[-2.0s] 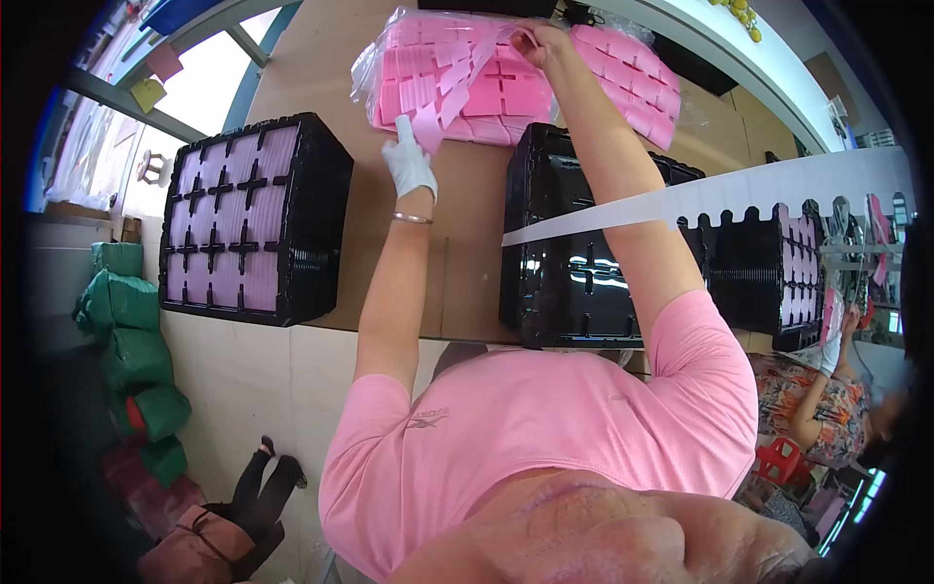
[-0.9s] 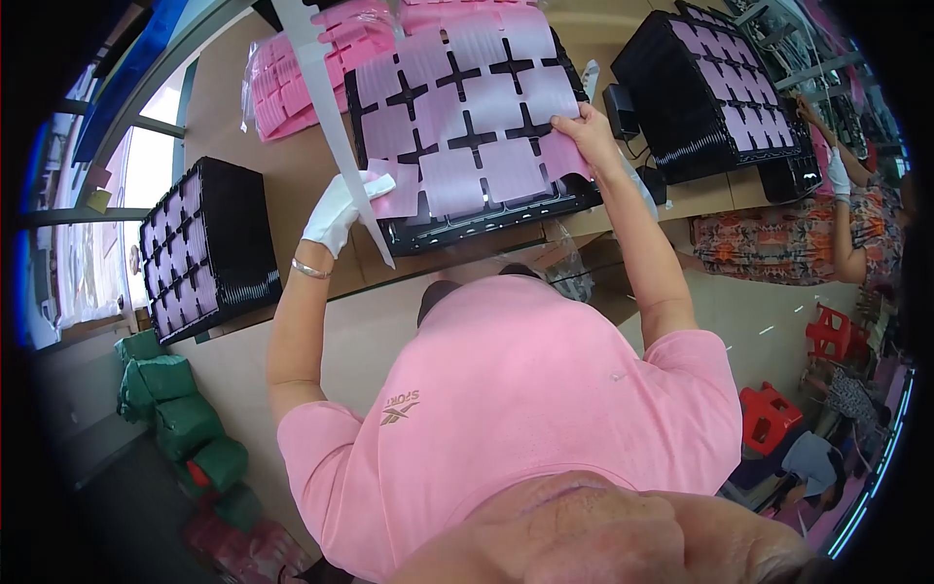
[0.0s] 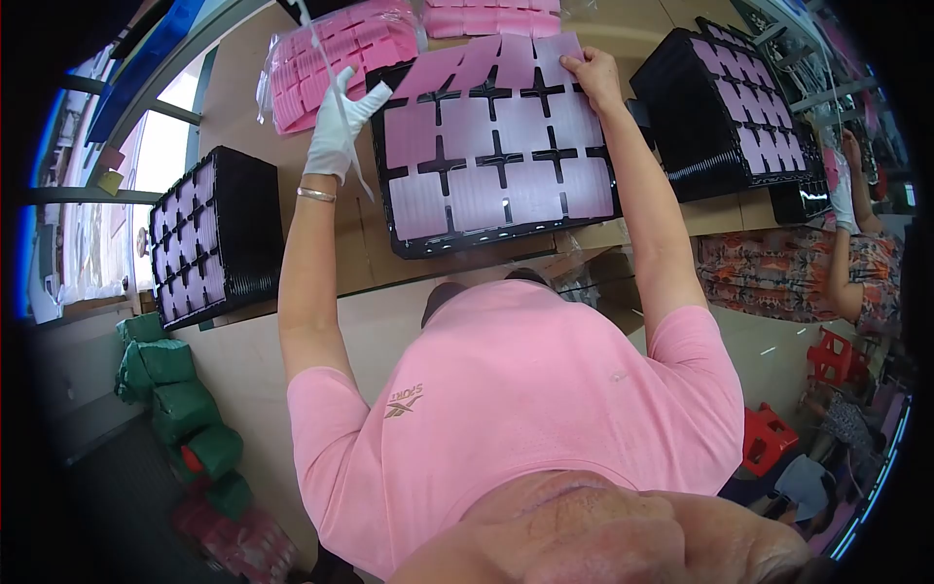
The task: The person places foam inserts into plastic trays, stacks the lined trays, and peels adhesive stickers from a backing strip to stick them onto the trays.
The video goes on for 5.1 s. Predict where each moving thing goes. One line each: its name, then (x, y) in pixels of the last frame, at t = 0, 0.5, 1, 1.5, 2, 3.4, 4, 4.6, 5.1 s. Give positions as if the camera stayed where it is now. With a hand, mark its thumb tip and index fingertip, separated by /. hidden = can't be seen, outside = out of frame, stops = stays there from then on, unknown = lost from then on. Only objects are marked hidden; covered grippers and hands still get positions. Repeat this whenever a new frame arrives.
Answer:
left hand: (390, 85)/(354, 65) (421, 71)/(390, 58) (391, 91)/(370, 82) (393, 93)/(376, 82) (395, 91)/(376, 77) (364, 89)/(384, 75) (358, 103)/(374, 95) (447, 174)/(432, 124) (417, 213)/(406, 147)
right hand: (561, 58)/(566, 58) (555, 52)/(564, 50) (557, 60)/(568, 56) (565, 61)/(570, 57) (566, 58)/(573, 53) (588, 73)/(579, 56) (618, 117)/(616, 89) (589, 171)/(581, 119) (610, 190)/(588, 127)

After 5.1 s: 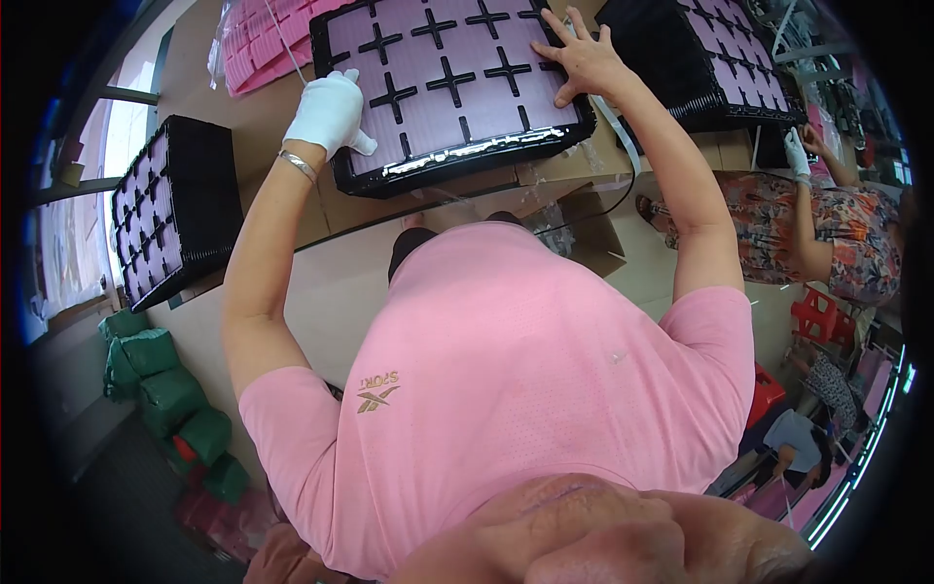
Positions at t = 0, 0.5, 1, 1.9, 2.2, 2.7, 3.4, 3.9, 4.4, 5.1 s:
pink foam insert: (442, 61) (442, 61) (442, 61) (439, 62) (429, 55) (201, 133) (140, 241) (150, 230) (142, 224) (142, 224)
black plastic tray: (444, 66) (444, 66) (444, 66) (441, 64) (432, 57) (204, 134) (141, 242) (150, 232) (144, 225) (144, 225)
white notched sticker backing strip: (280, 32) (280, 32) (280, 32) (280, 32) (280, 32) (280, 32) (280, 32) (280, 32) outside outside
torn piece of white backing paper: (314, 109) (314, 109) (314, 109) (314, 109) (314, 109) (314, 109) (314, 109) (314, 109) (354, 84) (393, 127)
left hand: (360, 145)/(347, 81) (356, 100)/(351, 31) (346, 99)/(344, 46) (324, 83)/(320, 109) (309, 82)/(325, 103) (129, 207)/(150, 211) (102, 264)/(112, 276) (114, 265)/(110, 252) (92, 166)/(95, 151) outside/(334, 1)
right hand: (569, 108)/(541, 47) (538, 50)/outside (541, 55)/outside (546, 39)/(552, 51) (552, 27)/(555, 40) (293, 49)/(312, 49) (148, 246)/(175, 215) (159, 236)/(180, 212) (247, 61)/(262, 30) (336, 45)/(324, 65)

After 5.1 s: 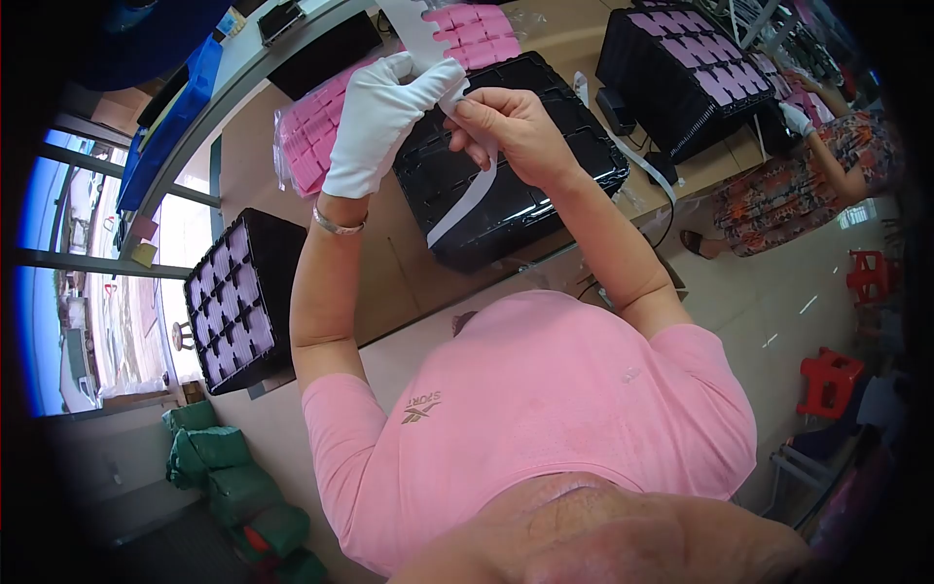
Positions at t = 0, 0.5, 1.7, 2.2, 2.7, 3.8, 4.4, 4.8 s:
white notched sticker backing strip: (419, 35) (466, 28) (403, 27) (385, 22) (412, 19) (369, 0) (321, 14) (290, 94)
torn piece of white backing paper: (470, 197) (502, 172) (678, 300) (664, 308) hidden hidden hidden hidden
small white adhesive sticker: hidden hidden hidden hidden hidden hidden (412, 68) (411, 87)
left hand: (456, 67)/(451, 78) (487, 78)/(485, 92) (412, 53)/(411, 51) (419, 52)/(421, 63) (441, 69)/(435, 71) (417, 18)/outside (389, 41)/(394, 61) (313, 85)/(321, 88)
right hand: (462, 105)/(448, 123) (488, 111)/(497, 112) (713, 258)/(712, 261) (707, 276)/(705, 273) (681, 186)/(681, 187) (445, 63)/(445, 63) (421, 73)/(420, 65) (417, 81)/(422, 80)

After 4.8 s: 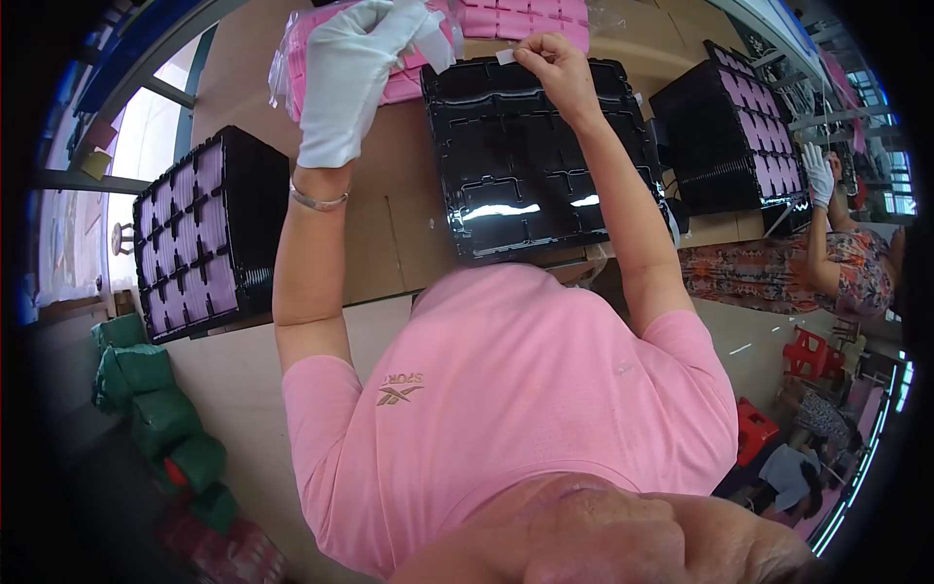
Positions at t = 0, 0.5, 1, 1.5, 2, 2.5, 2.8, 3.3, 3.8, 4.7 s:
white notched sticker backing strip: (429, 32) (374, 57) (380, 54) (380, 57) (395, 59) (403, 61) (391, 59) (420, 51) outside (660, 7)
small white adhesive sticker: (505, 57) (453, 86) (450, 90) (450, 90) (451, 90) (450, 91) (450, 92) (506, 104) hidden hidden
left hand: (413, 11)/(417, 19) (371, 12)/(377, 42) (376, 10)/(382, 42) (374, 9)/(381, 39) (393, 14)/(401, 37) (405, 19)/(411, 40) (387, 19)/(393, 44) (416, 5)/(420, 29) (626, 19)/(615, 15) (667, 68)/(658, 65)
right hand: (518, 56)/(521, 55) (456, 79)/(458, 73) (456, 85)/(459, 80) (456, 85)/(455, 74) (453, 79)/(440, 57) (453, 83)/(453, 78) (457, 92)/(456, 88) (514, 100)/(518, 98) (707, 280)/(708, 281) (684, 82)/(667, 66)

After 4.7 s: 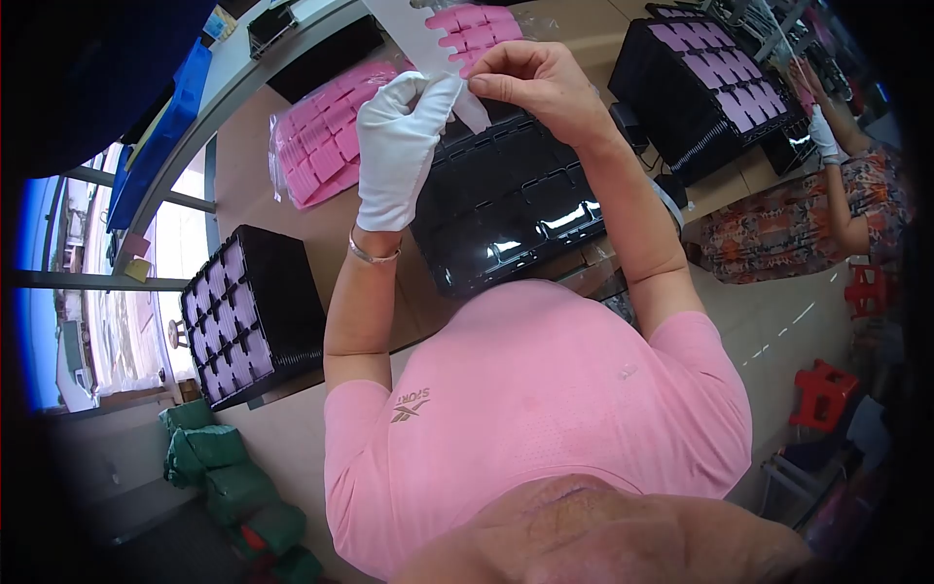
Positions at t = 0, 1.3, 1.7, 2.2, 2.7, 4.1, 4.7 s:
white notched sticker backing strip: (419, 41) (291, 105) (299, 107) (301, 118) (317, 123) (384, 89) (396, 79)
small white adhesive sticker: (464, 82) (539, 86) (533, 100) (532, 103) (532, 104) hidden hidden
left hand: (453, 85)/(455, 85) (336, 140)/(344, 144) (333, 137)/(340, 143) (334, 147)/(342, 152) (338, 148)/(344, 151) (407, 104)/(413, 101) (435, 114)/(442, 113)
right hand: (473, 87)/(466, 79) (544, 83)/(546, 77) (538, 92)/(542, 88) (536, 96)/(537, 92) (534, 95)/(535, 92) (686, 259)/(690, 264) (466, 129)/(459, 117)

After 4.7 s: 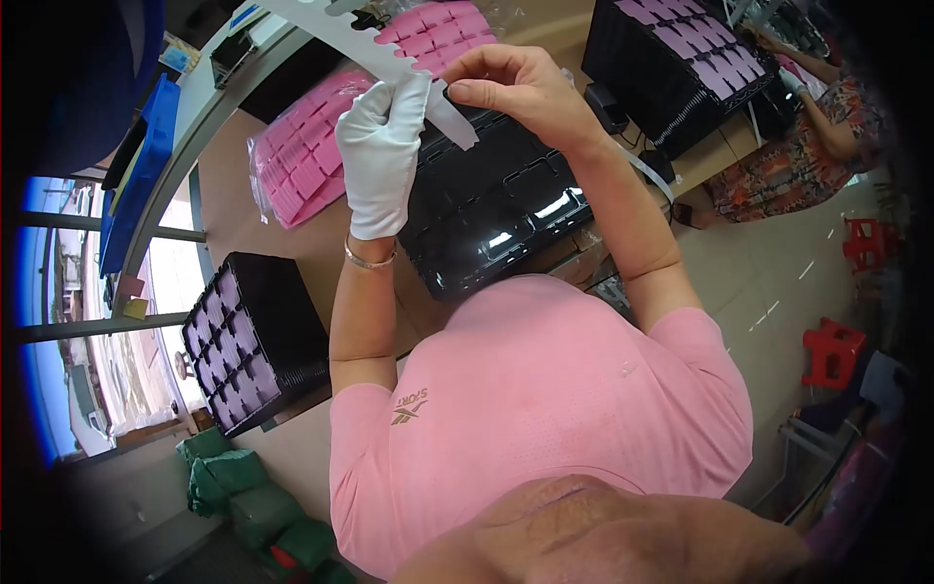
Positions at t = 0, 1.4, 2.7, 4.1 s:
white notched sticker backing strip: (372, 51) (315, 120) (340, 116) (364, 91)
small white adhesive sticker: (442, 86) (586, 169) (583, 170) hidden
left hand: (418, 82)/(425, 83) (336, 129)/(341, 137) (356, 127)/(358, 137) (393, 117)/(401, 128)
right hand: (454, 92)/(444, 83) (589, 162)/(593, 158) (590, 169)/(591, 166) (415, 128)/(412, 122)

